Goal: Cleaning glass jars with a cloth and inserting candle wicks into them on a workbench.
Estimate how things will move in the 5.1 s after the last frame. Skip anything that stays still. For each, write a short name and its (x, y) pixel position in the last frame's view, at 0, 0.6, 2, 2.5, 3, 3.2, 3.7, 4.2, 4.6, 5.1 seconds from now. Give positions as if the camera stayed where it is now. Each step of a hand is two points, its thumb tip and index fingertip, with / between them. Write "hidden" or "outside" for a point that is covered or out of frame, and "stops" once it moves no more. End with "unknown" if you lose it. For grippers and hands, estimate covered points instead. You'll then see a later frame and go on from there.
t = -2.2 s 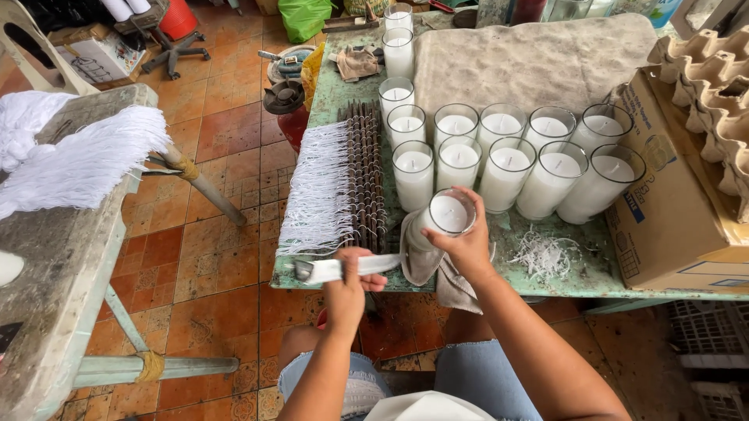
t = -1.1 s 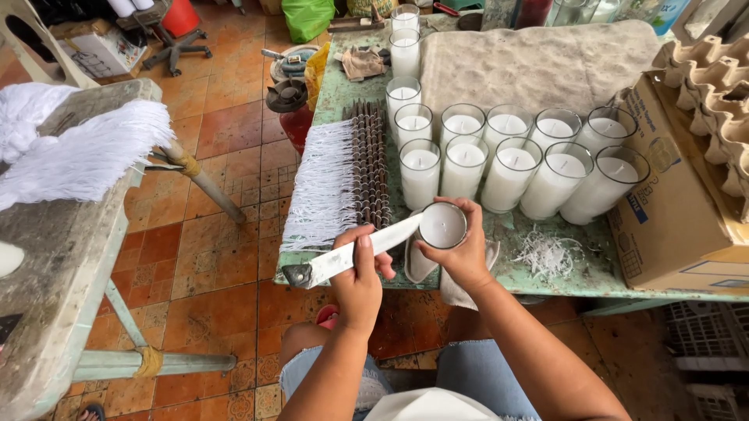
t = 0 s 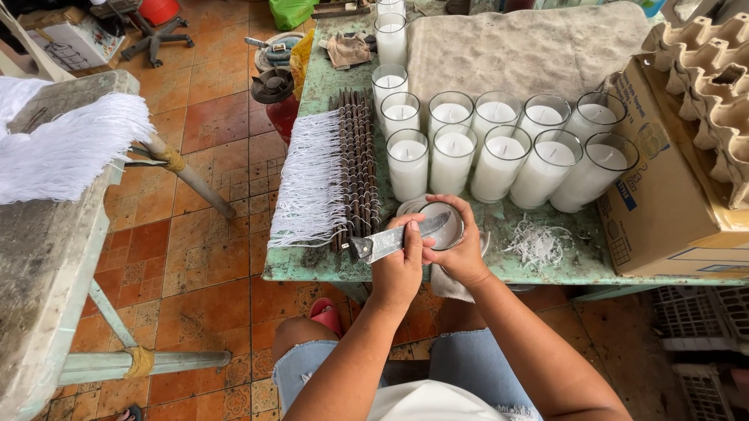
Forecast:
white candle in glass jar: (440, 228) (438, 229) (429, 223) (426, 229) (422, 217) (422, 219) stops
knife with black handle: (396, 239) (399, 243) (348, 206) (374, 241) (374, 203) (407, 197) (430, 209) (436, 172) (406, 165) (432, 183)
left hand: (412, 224)/(421, 216) (415, 229)/(425, 226) (363, 192)/(369, 172) (385, 232)/(382, 207) (410, 207)/(414, 203) (424, 201)/(428, 197) (425, 207)/(426, 206) (429, 192)/(421, 194) (418, 184)/(409, 189) (429, 199)/(415, 202)
right hand: (414, 253)/(442, 196) (410, 258)/(437, 200) (421, 252)/(423, 195) (423, 246)/(441, 198) (409, 243)/(415, 189) (409, 240)/(412, 193) (409, 244)/(408, 199) (397, 244)/(415, 199) (399, 240)/(426, 192) (397, 241)/(427, 191)

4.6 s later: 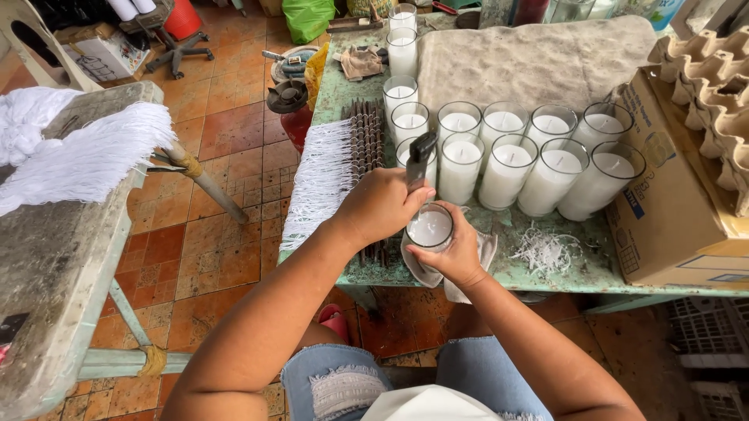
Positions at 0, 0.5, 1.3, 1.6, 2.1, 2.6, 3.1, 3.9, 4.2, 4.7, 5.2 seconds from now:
white candle in glass jar: (429, 230) (432, 231) (524, 236) (502, 245) (451, 228) (440, 232) (437, 231) (403, 228) (404, 230) (435, 222) (438, 224)
knife with black handle: (417, 173) (442, 192) (352, 180) (370, 193) (342, 232) (382, 234) (382, 224) (379, 192) (381, 207) (342, 192) (344, 233)
left hand: (428, 192)/(420, 197) (439, 207)/(425, 209) (374, 173)/(388, 178) (393, 185)/(406, 191) (352, 221)/(367, 216) (411, 221)/(414, 217) (415, 214)/(418, 212) (397, 197)/(396, 200) (402, 204)/(398, 203) (353, 182)/(369, 186) (339, 221)/(355, 218)
right hand: (409, 247)/(436, 201) (407, 248)/(437, 200) (568, 236)/(525, 227) (553, 224)/(501, 218) (422, 248)/(460, 202) (416, 251)/(452, 205) (414, 250)/(445, 204) (396, 258)/(397, 208) (398, 259)/(397, 213) (415, 244)/(431, 191) (419, 249)/(451, 176)

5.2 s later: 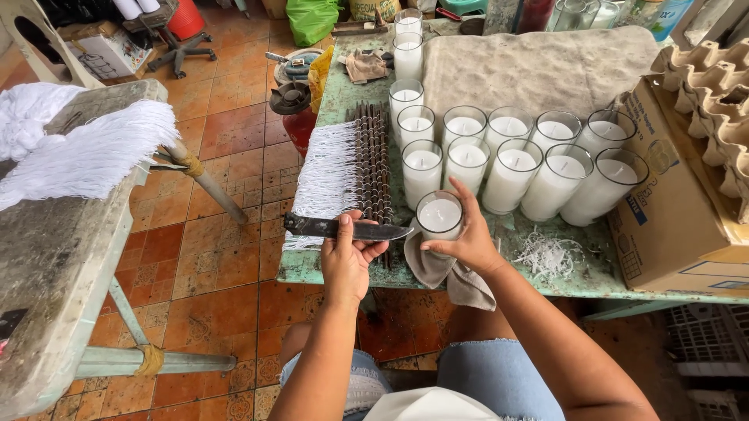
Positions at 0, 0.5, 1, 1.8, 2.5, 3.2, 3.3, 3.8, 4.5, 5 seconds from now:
white candle in glass jar: (440, 221) (440, 225) (440, 225) (485, 231) (591, 215) (605, 221) (599, 221) (583, 223) (466, 253) (459, 283)
knife with black handle: (348, 229) (381, 247) (315, 218) (353, 233) stops
left hand: (343, 217)/(358, 215) (400, 243)/(409, 245) (332, 203)/(352, 200) (427, 242)/(426, 220) (591, 234)/(607, 175) (603, 251)/(627, 197) (590, 248)/(613, 195) (577, 247)/(592, 193) (424, 222)/(462, 205) (424, 235)/(464, 231)
right hand: (421, 247)/(454, 175) (453, 276)/(465, 242) (550, 245)/(526, 231) (476, 249)/(504, 197) (706, 265)/(666, 226) (603, 285)/(643, 203) (669, 290)/(679, 202) (748, 306)/outside (486, 316)/(551, 223) (429, 310)/(465, 246)

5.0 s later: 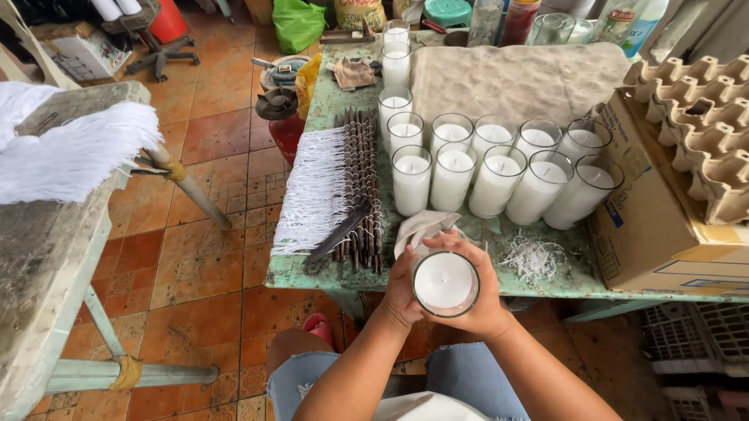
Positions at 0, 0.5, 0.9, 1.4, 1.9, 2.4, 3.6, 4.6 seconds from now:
white candle in glass jar: (445, 282) (450, 249) (435, 227) (456, 229) (457, 229) (418, 238) (398, 242) (410, 243)
knife with black handle: (339, 234) (339, 234) (341, 231) (293, 199) (400, 309) (308, 282) (361, 218) (333, 251)
left hand: (410, 236)/(449, 232) (406, 243)/(415, 242) (337, 233)/(334, 230) (295, 201)/(291, 207) (408, 301)/(405, 302) (313, 279)/(317, 279) (374, 216)/(379, 210) (334, 242)/(339, 246)
right hand: (415, 310)/(450, 245) (428, 274)/(465, 218) (422, 249)/(436, 196) (440, 246)/(458, 198) (437, 247)/(461, 196) (414, 270)/(411, 214) (395, 274)/(383, 223) (405, 274)/(396, 220)

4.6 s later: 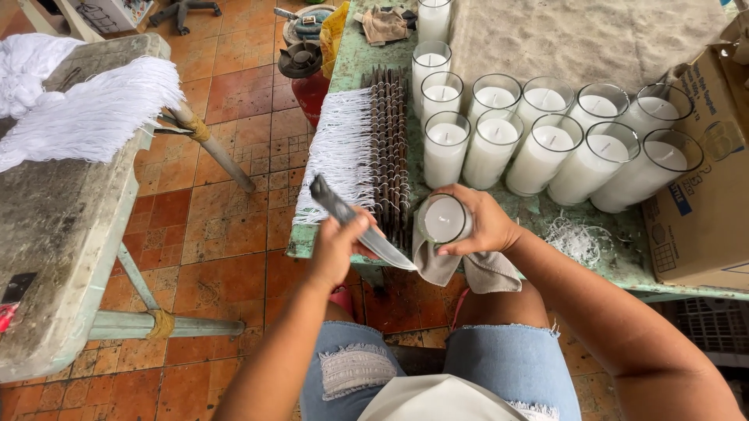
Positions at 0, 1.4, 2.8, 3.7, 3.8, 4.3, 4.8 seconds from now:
white candle in glass jar: (446, 222) (427, 241) (426, 244) (459, 247) (461, 245) (472, 228) (449, 230)
knife with black handle: (360, 226) (374, 221) (368, 222) (421, 315) (390, 315) (343, 237) (345, 238)
small gray-beige cloth: (466, 262) (466, 262) (466, 262) (427, 243) (460, 256) stops
left hand: (362, 217)/(367, 220) (388, 218)/(391, 207) (381, 219)/(383, 213) (430, 300)/(437, 293) (412, 300)/(421, 298) (335, 228)/(337, 220) (363, 232)/(359, 226)
right hand: (437, 254)/(430, 196) (415, 275)/(415, 217) (414, 278)/(413, 221) (444, 272)/(459, 216) (445, 270)/(462, 216) (472, 258)/(464, 202) (432, 250)/(441, 198)

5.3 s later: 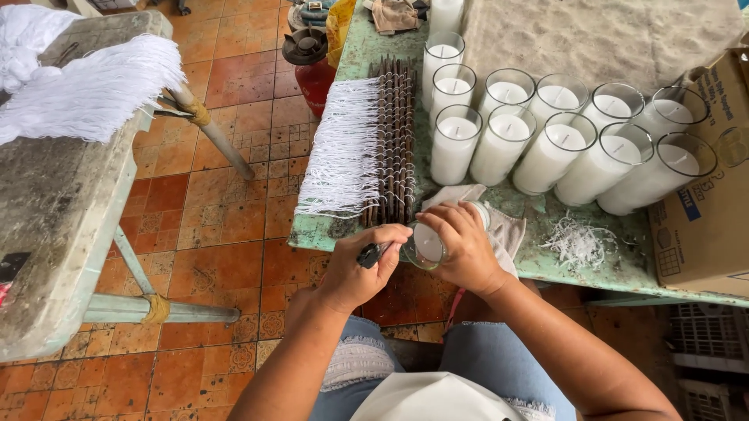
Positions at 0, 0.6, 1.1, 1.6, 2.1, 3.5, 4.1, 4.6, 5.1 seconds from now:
white candle in glass jar: (442, 235) (441, 239) (472, 228) (450, 244) (446, 242) (445, 240) (466, 212) (457, 225) (448, 229)
knife with black handle: (382, 250) (365, 246) (380, 255) (364, 246) (393, 246) (384, 229) (379, 249) (366, 210) (388, 205)
left hand: (402, 242)/(407, 238) (372, 238)/(371, 236) (390, 247)/(396, 248) (383, 234)/(392, 228) (412, 240)/(415, 235) (395, 225)/(395, 220) (389, 241)/(401, 247) (388, 201)/(404, 200) (401, 200)/(405, 190)
right hand: (412, 256)/(419, 214) (407, 259)/(412, 223) (460, 250)/(484, 186) (432, 270)/(443, 218) (424, 266)/(423, 221) (420, 267)/(418, 220) (442, 229)/(473, 179) (440, 253)/(452, 197) (431, 259)/(444, 203)

